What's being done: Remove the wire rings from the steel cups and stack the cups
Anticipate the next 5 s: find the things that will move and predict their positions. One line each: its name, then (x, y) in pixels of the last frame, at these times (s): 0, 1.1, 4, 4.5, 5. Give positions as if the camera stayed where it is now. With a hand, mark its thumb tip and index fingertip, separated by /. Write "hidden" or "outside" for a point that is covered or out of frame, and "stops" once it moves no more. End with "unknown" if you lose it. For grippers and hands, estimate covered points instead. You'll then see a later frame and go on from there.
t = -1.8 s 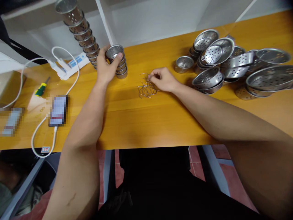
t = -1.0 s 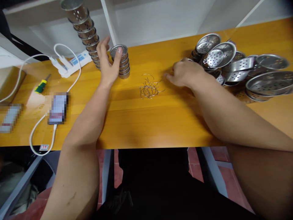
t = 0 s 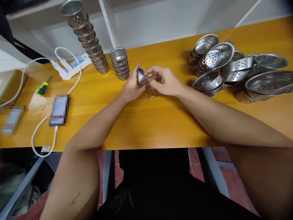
perforated steel cup: (142, 76) (146, 76) hidden (117, 48) (116, 40)
thin wire ring: hidden (152, 68) (146, 79) (146, 79) hidden
left hand: (148, 86)/(143, 61) (148, 89)/(145, 68) unknown
right hand: (139, 82)/(142, 78) (147, 57)/(158, 71) (140, 79)/(150, 83) (144, 80)/(151, 80) (209, 60)/(209, 42)

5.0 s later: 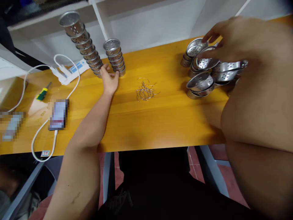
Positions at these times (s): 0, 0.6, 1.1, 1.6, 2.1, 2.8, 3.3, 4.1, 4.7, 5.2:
perforated steel cup: (206, 60) (204, 59) (157, 69) (138, 79) (139, 80) (139, 79) (135, 76) (140, 76) (125, 34) (115, 38)
perforated steel cup: hidden (196, 60) (149, 74) (135, 83) (135, 83) (135, 84) (132, 84) (131, 83) (125, 78) (128, 79)
thin wire ring: hidden hidden hidden hidden (140, 77) (156, 56) (144, 83) hidden hidden hidden
left hand: (118, 69)/(109, 65) (118, 67)/(111, 62) (147, 95)/(139, 58) (144, 88)/(141, 77) (144, 94)/(142, 75) (144, 88)/(138, 72) (136, 79)/(132, 70) (133, 84)/(133, 70) (132, 83)/(125, 71) (135, 84)/(127, 71)
right hand: (201, 62)/(201, 45) (189, 42)/(194, 49) (159, 70)/(157, 64) (138, 81)/(142, 77) (134, 81)/(148, 84) (156, 47)/(157, 70) (140, 84)/(146, 81) (136, 85)/(139, 73) (121, 44)/(123, 31) unknown

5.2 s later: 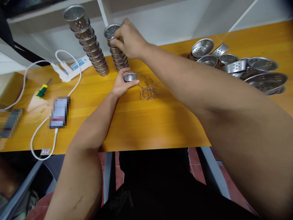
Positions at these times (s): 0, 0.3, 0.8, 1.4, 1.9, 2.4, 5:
perforated steel cup: (120, 35) (114, 37) (115, 38) (115, 38) (115, 38) (115, 38) hidden
perforated steel cup: (130, 78) (131, 77) (130, 76) (132, 77) (136, 76) (130, 74) (110, 28)
thin wire ring: hidden hidden hidden hidden (136, 77) (143, 81) hidden
left hand: (138, 83)/(130, 70) (138, 83)/(130, 71) (137, 83)/(126, 69) (140, 87)/(133, 70) (145, 87)/(137, 71) (138, 82)/(129, 66) (133, 79)/(131, 75)

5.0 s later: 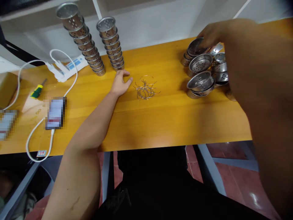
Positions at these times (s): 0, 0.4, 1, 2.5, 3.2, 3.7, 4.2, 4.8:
perforated steel cup: hidden (189, 37) (132, 72) (129, 71) hidden hidden (104, 20) (103, 20)
perforated steel cup: hidden (181, 44) (129, 78) (126, 78) (128, 77) (129, 77) (128, 77) (128, 75)
left hand: (131, 79)/(129, 75) (131, 79)/(129, 74) (142, 80)/(134, 64) (138, 78)/(129, 64) (137, 84)/(124, 62) (137, 83)/(124, 64) (137, 82)/(124, 62) (137, 83)/(129, 67)

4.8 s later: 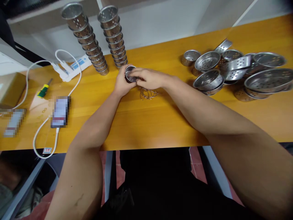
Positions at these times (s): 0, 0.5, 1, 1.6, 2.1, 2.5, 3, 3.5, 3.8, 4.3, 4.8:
perforated steel cup: (130, 74) (131, 75) (132, 74) (132, 74) (134, 72) (143, 65) (134, 62) (129, 63) stops
perforated steel cup: (190, 58) (190, 58) (190, 58) (190, 58) (190, 58) (190, 58) (190, 58) (190, 58) (190, 58) (190, 58) (173, 52)
thin wire ring: hidden hidden (133, 76) (143, 68) hidden hidden hidden hidden hidden hidden hidden
left hand: (140, 82)/(131, 67) (140, 85)/(133, 68) (141, 83)/(135, 69) (140, 81)/(130, 68) (136, 81)/(133, 67) (133, 74)/(127, 67) (131, 75)/(127, 69) (133, 78)/(132, 73) (135, 79)/(133, 74) stops
right hand: (134, 84)/(127, 82) (134, 85)/(136, 82) (130, 80)/(140, 79) (133, 64)/(143, 71) (132, 82)/(131, 65) (138, 70)/(145, 54) (130, 68)/(132, 60) (129, 69)/(129, 64) (130, 68)/(135, 55) (179, 57)/(189, 50) (171, 61)/(170, 59)

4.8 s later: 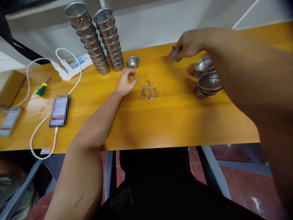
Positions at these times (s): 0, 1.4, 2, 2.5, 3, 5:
perforated steel cup: (174, 53) (137, 71) (130, 68) (139, 70) (135, 54) (132, 58)
thin wire ring: hidden (139, 65) (142, 81) hidden hidden hidden
left hand: (137, 81)/(135, 73) (142, 78)/(135, 62) (136, 74)/(126, 61) (142, 81)/(135, 66) (141, 83)/(138, 74) (140, 84)/(138, 76)
right hand: (172, 62)/(172, 60) (130, 56)/(146, 68) (139, 78)/(146, 80) (129, 81)/(134, 66) (133, 62)/(138, 55) unknown

